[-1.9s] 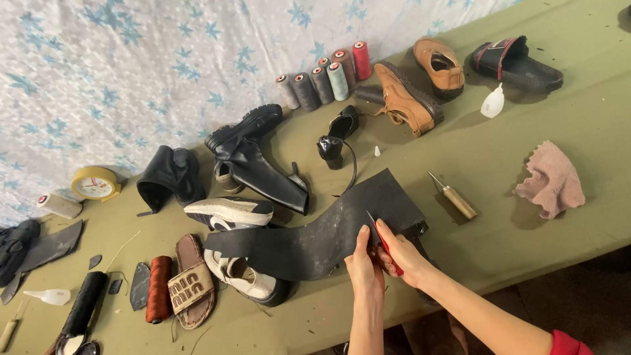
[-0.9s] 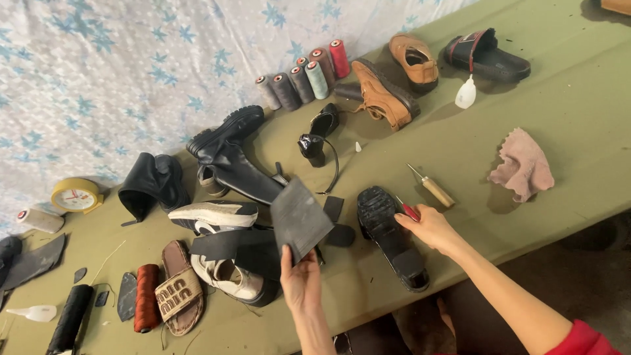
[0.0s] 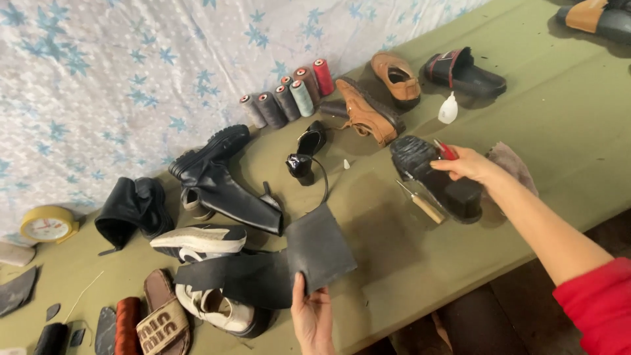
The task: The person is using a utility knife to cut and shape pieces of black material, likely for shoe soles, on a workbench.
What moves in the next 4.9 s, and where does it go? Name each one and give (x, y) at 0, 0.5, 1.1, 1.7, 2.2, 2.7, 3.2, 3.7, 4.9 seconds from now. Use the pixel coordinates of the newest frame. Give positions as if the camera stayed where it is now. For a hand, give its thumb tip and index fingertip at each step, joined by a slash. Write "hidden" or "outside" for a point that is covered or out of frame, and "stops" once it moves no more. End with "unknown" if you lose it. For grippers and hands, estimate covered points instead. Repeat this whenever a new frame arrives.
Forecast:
red utility knife: (448, 152) (388, 232) (374, 277) (371, 278) (374, 279) (373, 275) (364, 271) (367, 270) (365, 263)
long black rubber sheet: (281, 269) (289, 259) (289, 264) (292, 264) stops
left hand: (298, 276)/(298, 264) (334, 247)/(342, 243) (332, 258)/(333, 280) (331, 257)/(342, 267) (334, 258)/(352, 270) (337, 259)/(342, 262) (336, 256)/(341, 267) (346, 260)/(352, 269) (353, 250)/(360, 254)
right hand: (431, 164)/(435, 158) (391, 233)/(370, 244) (361, 255)/(351, 278) (357, 256)/(353, 279) (362, 256)/(359, 281) (359, 254)/(359, 282) (359, 256)/(359, 282) (360, 247)/(371, 277) (362, 244)/(363, 268)

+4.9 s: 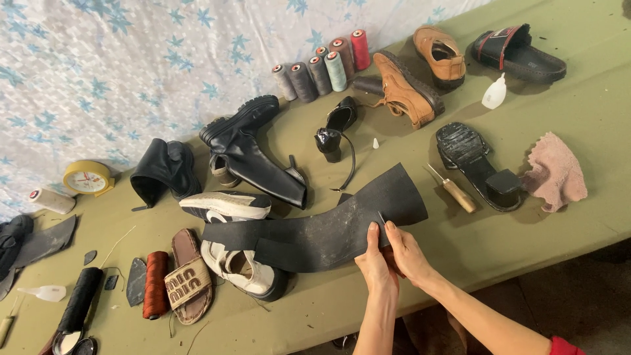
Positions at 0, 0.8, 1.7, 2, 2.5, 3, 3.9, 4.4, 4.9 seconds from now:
left hand: (377, 228)/(384, 233) (378, 228)/(386, 230) (380, 231)/(387, 233) (378, 230)/(386, 232) (380, 231)/(393, 243) (380, 235)/(385, 233) (382, 236)/(377, 230) (383, 237)/(386, 236) (383, 238)/(379, 232)
right hand: (387, 224)/(386, 247) (390, 222)/(393, 247) (391, 222)/(397, 247) (391, 223)/(398, 248) (393, 222)/(399, 247) (391, 224)/(399, 246) (393, 221)/(396, 243) (393, 218)/(385, 240) (394, 219)/(403, 241)

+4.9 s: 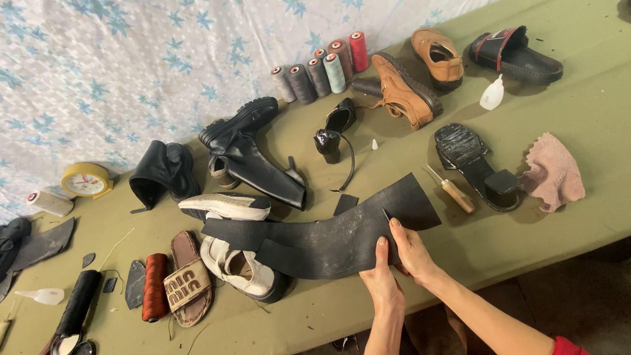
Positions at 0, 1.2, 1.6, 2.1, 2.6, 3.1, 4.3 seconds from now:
left hand: (383, 239)/(378, 233) (382, 245)/(391, 245) (362, 238)/(363, 232) (381, 206)/(376, 206) (379, 213)/(380, 214) stops
right hand: (393, 220)/(402, 242) (394, 217)/(401, 249) (396, 214)/(398, 244) (399, 217)/(396, 250) (397, 214)/(395, 246) (396, 217)/(394, 247) (398, 214)/(384, 233)

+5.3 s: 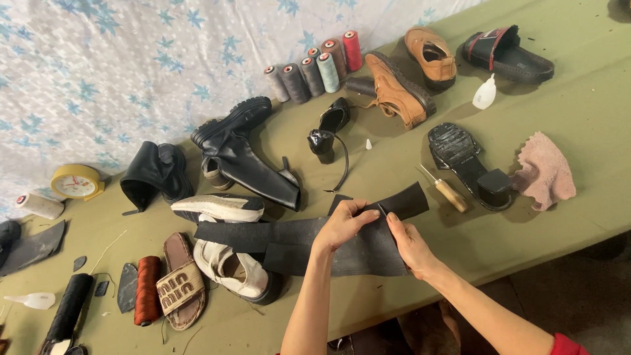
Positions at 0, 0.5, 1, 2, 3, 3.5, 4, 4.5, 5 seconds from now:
red utility knife: (390, 229) (391, 230) (388, 229) (388, 227) (381, 219) (371, 201) (363, 191) stops
left hand: (377, 214)/(376, 219) (374, 213)/(374, 220) (375, 214)/(375, 222) (375, 214)/(376, 223) (369, 208)/(371, 218) (365, 199)/(366, 209) (355, 189)/(360, 199) (359, 190)/(360, 202) (359, 191)/(357, 204)
right hand: (396, 219)/(382, 237) (375, 209)/(371, 224) (387, 213)/(390, 246) (389, 213)/(383, 243) (384, 207)/(385, 240) (357, 187)/(359, 204) (353, 179)/(355, 200) (367, 186)/(355, 211) (367, 191)/(357, 212)

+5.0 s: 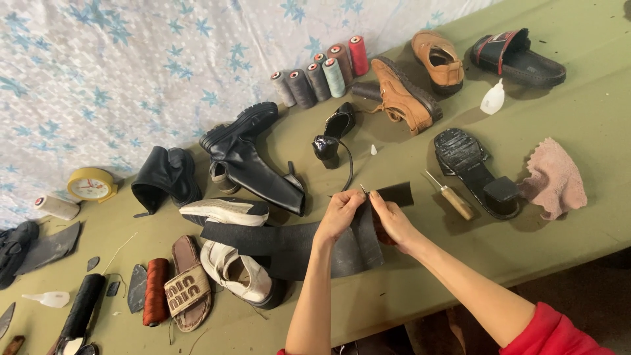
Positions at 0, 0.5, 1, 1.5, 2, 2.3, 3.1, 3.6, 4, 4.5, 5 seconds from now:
red utility knife: (369, 199) (370, 201) (381, 205) (374, 231) (338, 260) (383, 260) (386, 260) (386, 259) (385, 260) (439, 243) (440, 217)
long black rubber sheet: (304, 249) (303, 249) (298, 251) (282, 246) (272, 244) (244, 232) (216, 186) (212, 202) stops
left hand: (364, 196)/(361, 209) (365, 197)/(362, 210) (353, 198)/(358, 208) (327, 214)/(308, 188) (313, 251)/(322, 248) (259, 248)/(258, 240) (192, 213)/(192, 207) (208, 220)/(210, 217) (196, 212)/(204, 233) (408, 216)/(364, 191) (379, 206)/(367, 204)
right hand: (371, 196)/(361, 217) (373, 196)/(369, 224) (385, 186)/(373, 215) (358, 236)/(356, 220) (322, 272)/(315, 245) (376, 264)/(372, 245) (378, 263)/(373, 246) (378, 261)/(372, 245) (377, 261)/(370, 247) (425, 242)/(424, 235) (426, 218)/(431, 207)

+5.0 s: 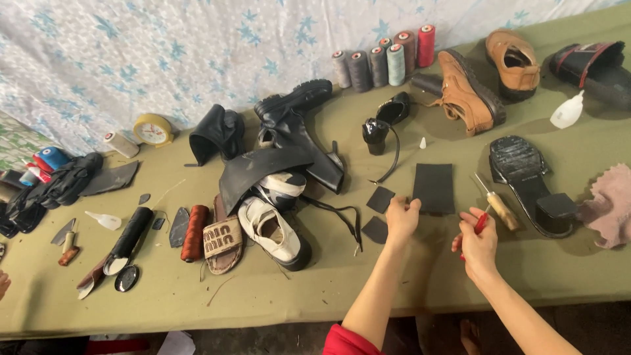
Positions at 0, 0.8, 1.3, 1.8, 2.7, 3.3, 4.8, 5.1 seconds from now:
red utility knife: (479, 226) (459, 233) (546, 201) (577, 209) (493, 219) (468, 217) (528, 188) (494, 190)
black block-heeled sandal: (529, 185) (529, 185) (529, 185) (535, 182) (462, 193) (450, 186) (448, 196) (434, 219)
black rectangular rubber piece: (433, 188) (426, 212) (398, 224) (409, 212) (397, 218) (410, 231) (482, 179) (449, 184)
left hand: (416, 203)/(404, 200) (408, 212)/(411, 204) (379, 227)/(382, 221) (392, 218)/(380, 221) (373, 211)/(381, 208) (392, 220)/(391, 229) (440, 204)/(431, 181) (424, 219)/(416, 191)
right hand: (464, 223)/(471, 213) (441, 226)/(444, 216) (524, 201)/(530, 188) (540, 219)/(589, 182) (459, 222)/(490, 208) (435, 212)/(435, 197) (503, 185)/(507, 173) (472, 188)/(476, 174)

